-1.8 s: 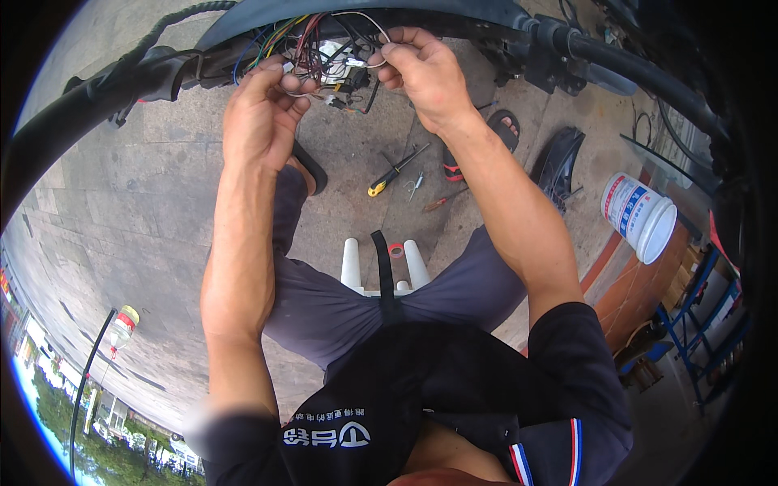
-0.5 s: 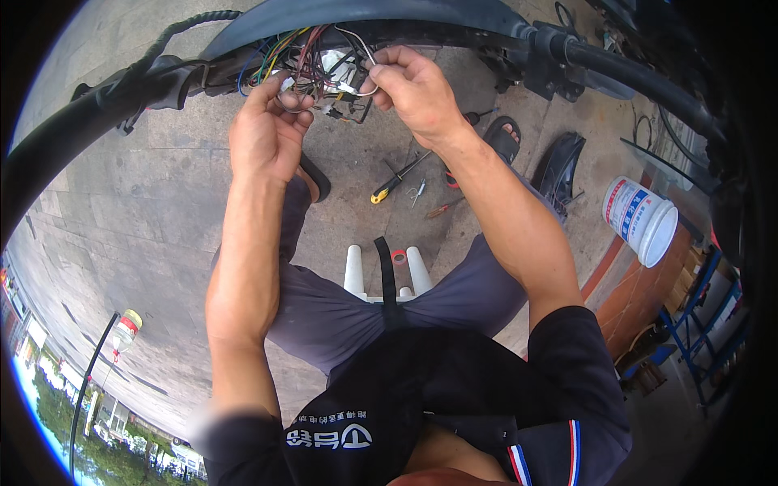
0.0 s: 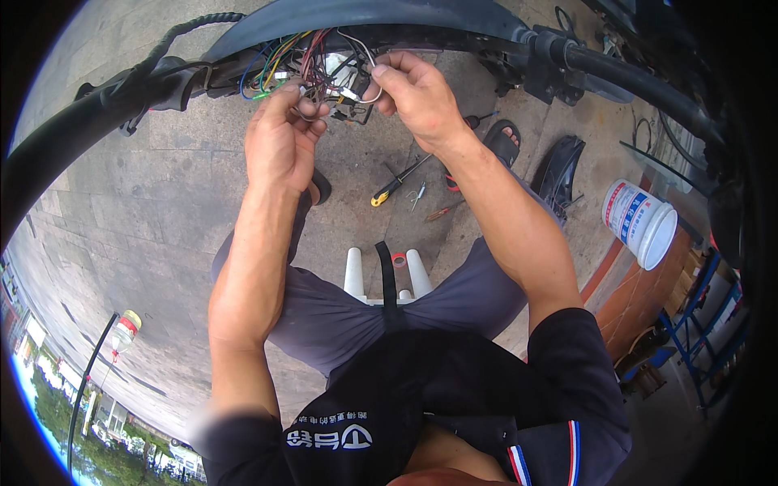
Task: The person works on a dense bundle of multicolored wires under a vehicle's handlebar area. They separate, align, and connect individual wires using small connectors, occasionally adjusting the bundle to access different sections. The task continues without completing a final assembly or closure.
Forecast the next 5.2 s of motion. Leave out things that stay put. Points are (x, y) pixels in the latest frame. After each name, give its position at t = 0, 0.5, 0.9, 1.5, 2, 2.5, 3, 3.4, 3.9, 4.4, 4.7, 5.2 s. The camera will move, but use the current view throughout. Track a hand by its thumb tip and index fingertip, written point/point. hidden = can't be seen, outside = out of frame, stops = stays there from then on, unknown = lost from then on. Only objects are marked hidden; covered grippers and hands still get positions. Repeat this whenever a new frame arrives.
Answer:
left hand: (291, 90)/(301, 83) (273, 83)/(281, 78) (264, 84)/(275, 77) (269, 88)/(282, 80) (312, 102)/(306, 86) (309, 102)/(321, 101) (322, 104)/(332, 101) (323, 106)/(328, 103) (316, 103)/(328, 102) (313, 101)/(330, 101) stops
right hand: (376, 69)/(368, 69) (371, 76)/(364, 75) (368, 86)/(361, 77) (366, 82)/(358, 64) (368, 81)/(357, 77) (385, 70)/(370, 67) (393, 66)/(379, 63) (398, 62)/(384, 58) (398, 62)/(384, 59) (400, 58)/(387, 55) (399, 58)/(385, 55) (364, 89)/(353, 85)

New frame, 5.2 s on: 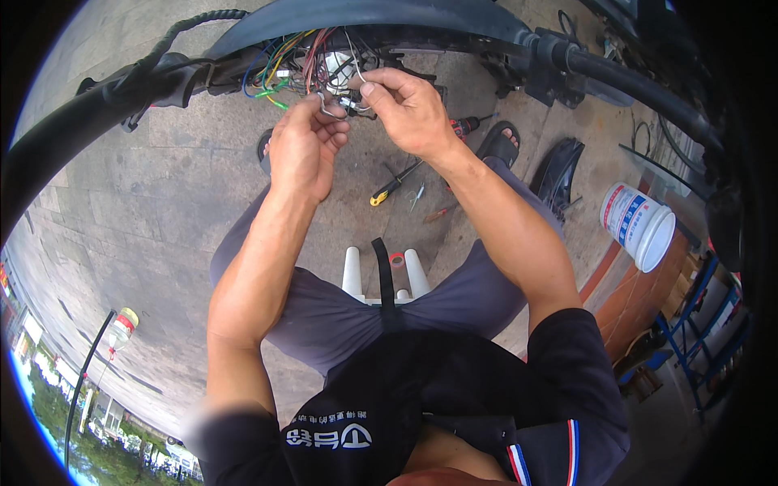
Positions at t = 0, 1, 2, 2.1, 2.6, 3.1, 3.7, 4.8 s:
left hand: (311, 98)/(329, 98) (308, 92)/(318, 81) (336, 117)/(331, 99) (342, 118)/(334, 100) (334, 117)/(329, 112) (295, 96)/(306, 99) (278, 90)/(304, 88) (319, 110)/(309, 99)
right hand: (366, 89)/(355, 84) (363, 104)/(351, 98) (370, 78)/(359, 71) (370, 78)/(359, 71) (374, 78)/(364, 72) (380, 70)/(370, 67) (394, 61)/(375, 60) (380, 72)/(366, 72)

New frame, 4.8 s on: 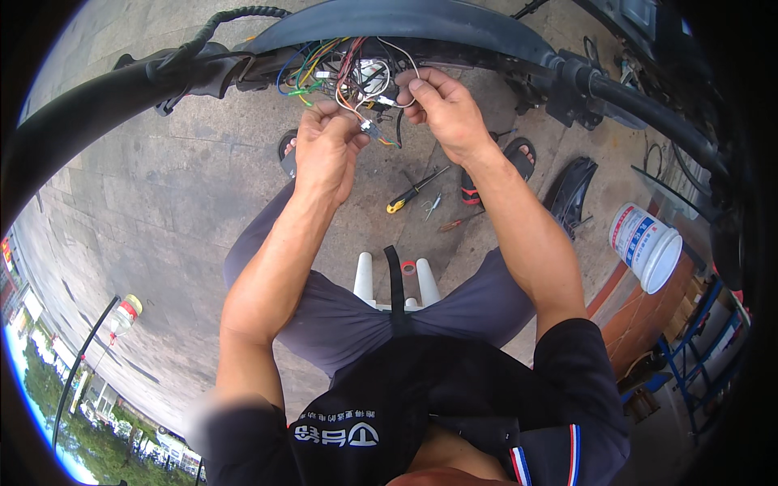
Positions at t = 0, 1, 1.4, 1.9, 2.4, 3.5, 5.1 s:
left hand: (351, 115)/(341, 103) (386, 123)/(378, 127) (383, 121)/(380, 112) (375, 118)/(375, 114) (372, 113)/(370, 111) (336, 109)/(354, 104) (353, 111)/(366, 106)
right hand: (412, 83)/(398, 81) (393, 95)/(390, 86) (393, 103)/(391, 98) (392, 119)/(389, 113) (389, 118)/(389, 117) (383, 108)/(383, 120) (386, 99)/(377, 113)

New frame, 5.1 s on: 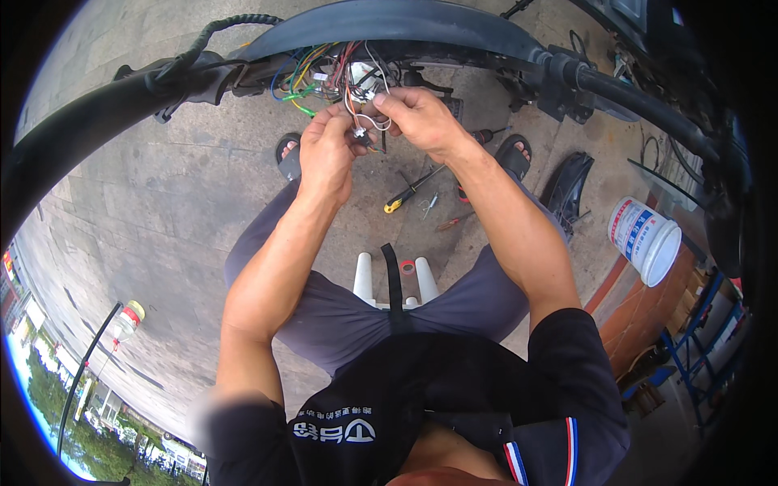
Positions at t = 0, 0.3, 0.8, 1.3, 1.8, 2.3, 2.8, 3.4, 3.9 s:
left hand: (346, 114)/(358, 108) (345, 114)/(359, 108) (349, 112)/(354, 108) (354, 110)/(355, 109) (363, 123)/(355, 107) (363, 124)/(353, 106) (356, 123)/(353, 107) (344, 117)/(352, 113) (343, 116)/(352, 113)

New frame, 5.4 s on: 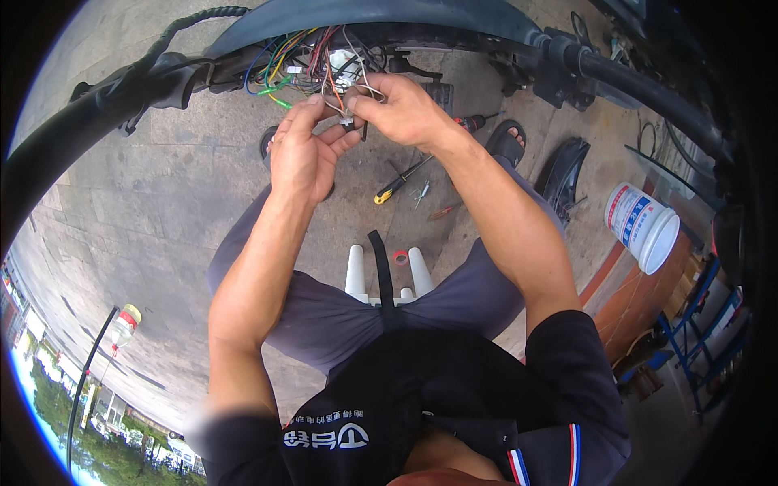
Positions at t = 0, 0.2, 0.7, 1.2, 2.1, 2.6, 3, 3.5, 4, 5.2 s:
left hand: (318, 100)/(330, 97) (317, 100)/(332, 99) (329, 101)/(345, 102) (336, 97)/(343, 100) (341, 97)/(346, 101) (350, 103)/(350, 109) (351, 107)/(350, 112) (350, 103)/(349, 108) (338, 100)/(340, 100) (338, 101)/(343, 101)
right hand: (352, 103)/(348, 107) (349, 98)/(344, 102) (367, 65)/(349, 74) (363, 66)/(350, 69) (368, 60)/(363, 69) (361, 63)/(356, 74) (377, 39)/(349, 70) (381, 40)/(366, 70) (378, 50)/(362, 67) (374, 61)/(358, 68)

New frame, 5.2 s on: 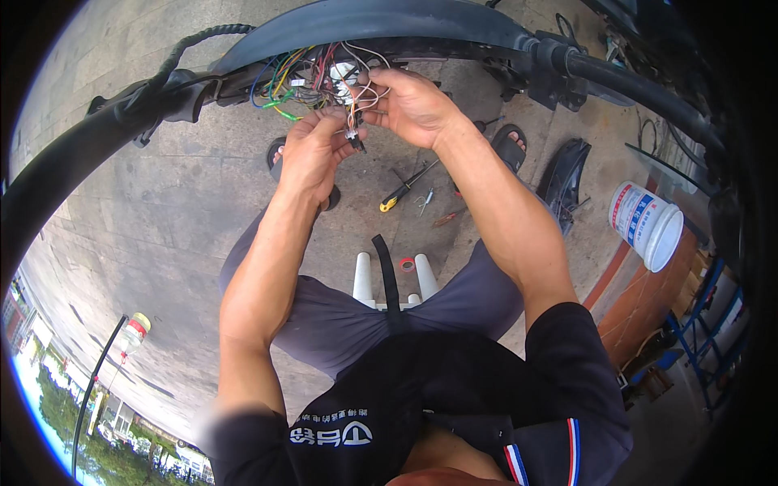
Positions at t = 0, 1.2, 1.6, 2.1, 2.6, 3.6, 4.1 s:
right hand: (373, 73)/(358, 80) (372, 69)/(370, 89) (377, 64)/(369, 89) (374, 68)/(366, 92) (375, 69)/(361, 85) (389, 88)/(384, 92) (388, 87)/(383, 92)

